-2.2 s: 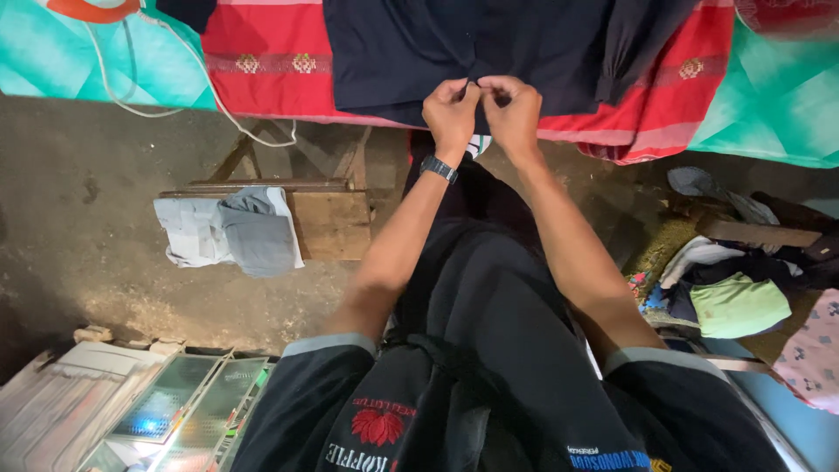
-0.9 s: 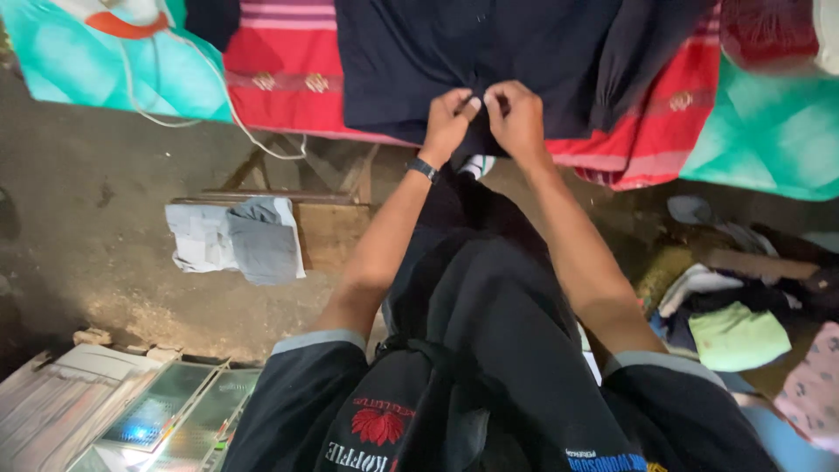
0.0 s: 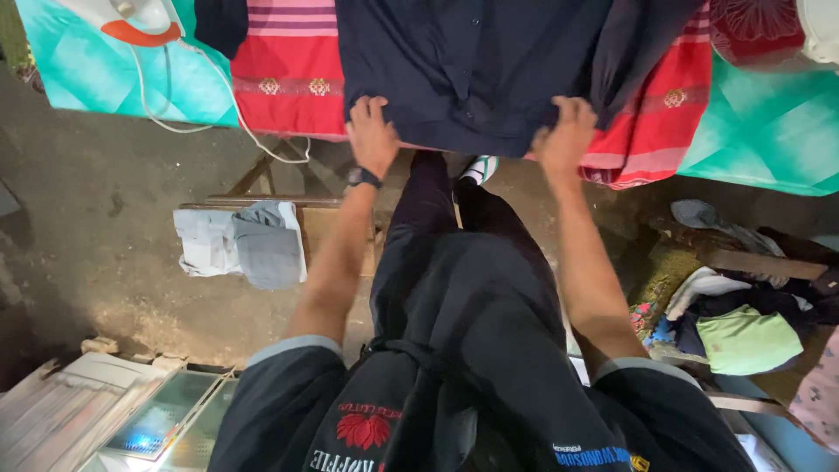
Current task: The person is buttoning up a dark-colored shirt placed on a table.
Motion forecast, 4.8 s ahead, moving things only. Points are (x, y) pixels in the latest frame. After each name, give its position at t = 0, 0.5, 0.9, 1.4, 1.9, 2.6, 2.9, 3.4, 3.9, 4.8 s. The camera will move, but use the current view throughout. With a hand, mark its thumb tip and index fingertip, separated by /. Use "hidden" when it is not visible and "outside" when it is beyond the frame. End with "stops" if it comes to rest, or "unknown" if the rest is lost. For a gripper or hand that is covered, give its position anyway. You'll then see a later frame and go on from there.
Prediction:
dark navy button-up shirt: (488, 55) (494, 58) (485, 52) (480, 62) (477, 100) (473, 102) (481, 103) (481, 99) stops
left hand: (392, 127)/(384, 102) (349, 121)/(350, 109) (326, 129)/(325, 115) (334, 151)/(335, 138) (463, 140)/(453, 132) (461, 131)/(457, 135) (466, 126)/(462, 129) (464, 135)/(466, 136) (462, 134)/(458, 138) (457, 148)/(462, 140)
right hand: (548, 128)/(557, 98) (594, 120)/(594, 112) (609, 132)/(616, 126) (591, 164)/(589, 154) (460, 165)/(476, 151) (469, 147)/(475, 149) (480, 147)/(481, 148) (464, 160)/(465, 144) (478, 163)/(479, 153) (481, 146)/(464, 129)

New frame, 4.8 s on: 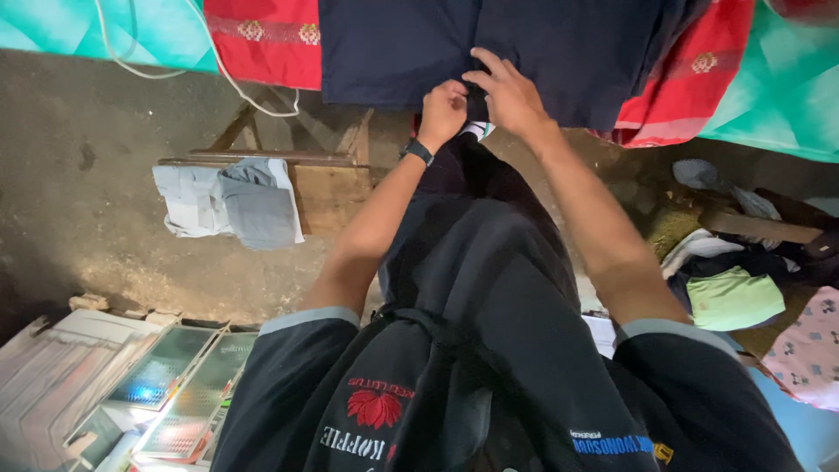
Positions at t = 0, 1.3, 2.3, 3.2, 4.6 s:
dark navy button-up shirt: (488, 37) (480, 41) (492, 35) (498, 39) (496, 57)
left hand: (459, 99)/(466, 90) (459, 83)/(457, 78) (480, 85)/(478, 76) (451, 106)/(446, 99) (437, 119)/(441, 87)
right hand: (489, 97)/(471, 76) (465, 86)/(471, 78) (505, 85)/(503, 71) (480, 109)/(474, 90) (476, 104)/(477, 120)

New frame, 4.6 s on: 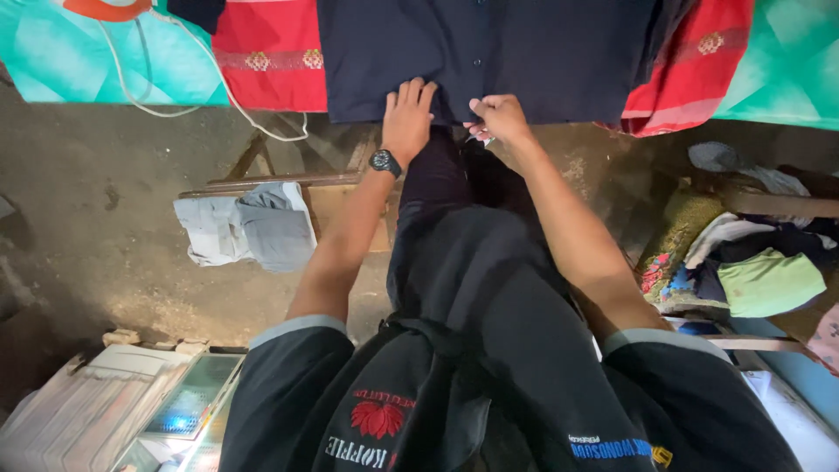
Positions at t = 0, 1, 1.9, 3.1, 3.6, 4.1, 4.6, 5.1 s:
dark navy button-up shirt: (488, 46) (488, 33) (480, 33) (471, 35) (475, 46) (475, 43) (480, 41) (483, 34)
left hand: (432, 116)/(433, 82) (431, 93)/(429, 97) (427, 87)/(429, 83) (461, 104)/(459, 96) (457, 102)/(464, 100) (452, 102)/(464, 97) (467, 84)/(468, 83) (463, 73)/(466, 71)
right hand: (471, 97)/(474, 113) (463, 116)/(464, 84) (466, 102)/(453, 82) (475, 115)/(477, 105) (483, 89)/(490, 81) (474, 95)/(475, 81) (480, 90)/(482, 79) (487, 83)/(481, 72)

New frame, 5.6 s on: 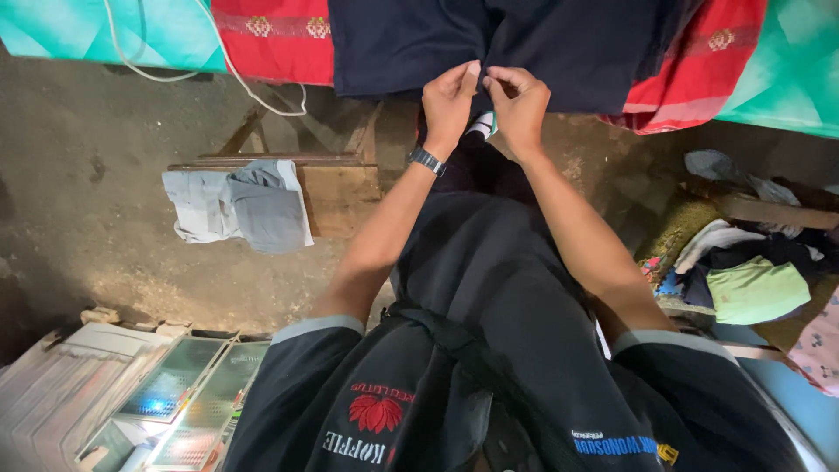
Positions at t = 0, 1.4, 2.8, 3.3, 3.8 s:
dark navy button-up shirt: (498, 31) (490, 28) (511, 6) (507, 34) outside
left hand: (477, 70)/(476, 60) (477, 78)/(473, 73) (475, 80)/(465, 73) (371, 88)/(369, 76) (337, 87)/(336, 80)
right hand: (486, 77)/(490, 68) (490, 79)/(486, 73) (488, 69)/(488, 70) (590, 109)/(589, 85) (623, 104)/(633, 81)

